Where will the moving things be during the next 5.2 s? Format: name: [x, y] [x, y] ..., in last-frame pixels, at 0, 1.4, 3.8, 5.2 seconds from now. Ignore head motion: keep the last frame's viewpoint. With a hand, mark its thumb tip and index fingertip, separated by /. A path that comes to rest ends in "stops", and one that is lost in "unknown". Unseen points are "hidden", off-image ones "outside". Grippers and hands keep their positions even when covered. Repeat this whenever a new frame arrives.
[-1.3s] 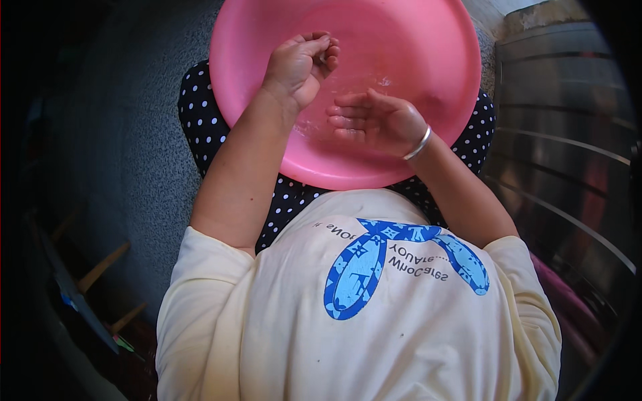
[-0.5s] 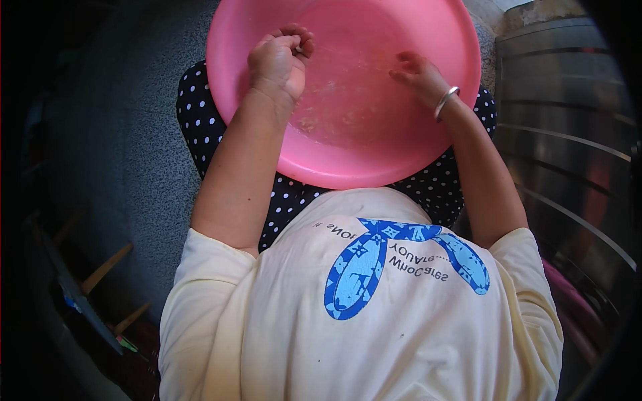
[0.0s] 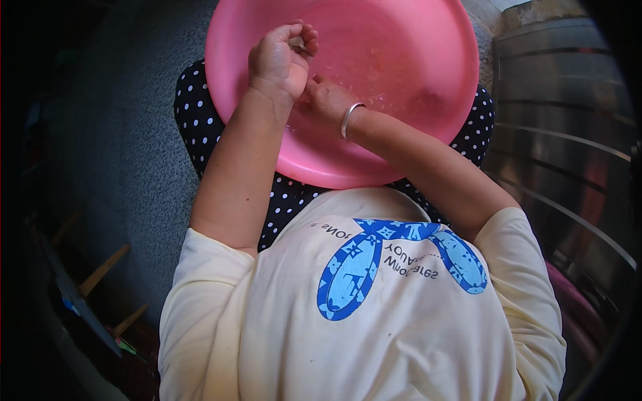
left hand: [295, 27]/[300, 23] [306, 32]/[309, 28] stops
right hand: [299, 103]/[305, 83] [365, 103]/[344, 89] [364, 92]/[353, 89] [364, 95]/[358, 95]

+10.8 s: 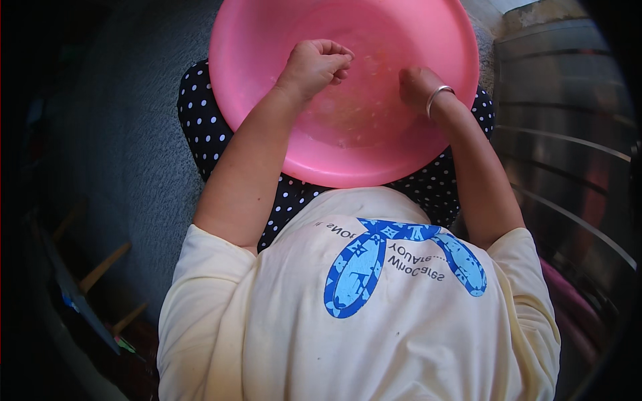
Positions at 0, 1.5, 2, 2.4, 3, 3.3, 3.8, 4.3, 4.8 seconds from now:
left hand: [350, 59]/[351, 58] [338, 40]/[341, 38] [340, 42]/[342, 39] [339, 41]/[342, 37] [339, 41]/[341, 38] [338, 40]/[341, 37] [339, 39]/[342, 36] [289, 19]/[295, 14] [300, 20]/[307, 16]
right hand: [389, 86]/[388, 89] [348, 91]/[352, 92] [331, 129]/[331, 134] [356, 81]/[354, 66] [318, 131]/[319, 132] [367, 82]/[360, 77] [331, 120]/[336, 102] [334, 62]/[333, 50] [343, 106]/[342, 100]

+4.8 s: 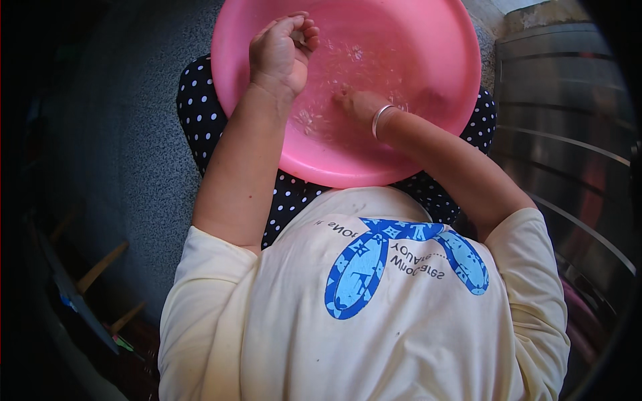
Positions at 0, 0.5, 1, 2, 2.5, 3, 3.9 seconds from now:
left hand: [295, 21]/[302, 16] [299, 22]/[306, 18] [303, 23]/[308, 20] [305, 25]/[312, 21] stops
right hand: [341, 107]/[339, 101] [378, 61]/[384, 45] [321, 109]/[316, 100] [359, 116]/[359, 110] [332, 91]/[334, 94] [330, 109]/[322, 90] [374, 103]/[375, 91]

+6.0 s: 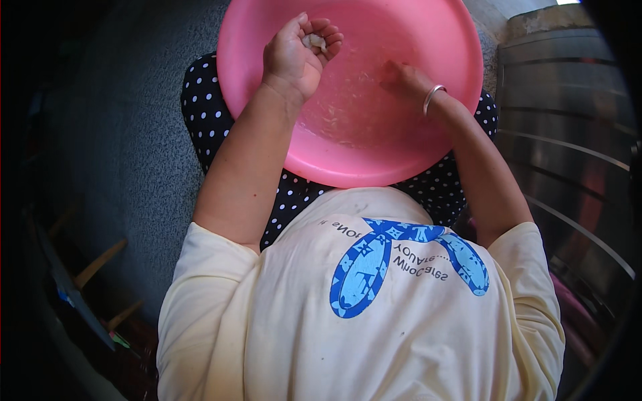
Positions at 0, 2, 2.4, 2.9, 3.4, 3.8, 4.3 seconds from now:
right hand: [384, 84]/[385, 68] [369, 87]/[351, 84] [367, 90]/[353, 87] [366, 94]/[350, 89] [370, 86]/[348, 85] [369, 86]/[353, 87] [369, 93]/[347, 88]

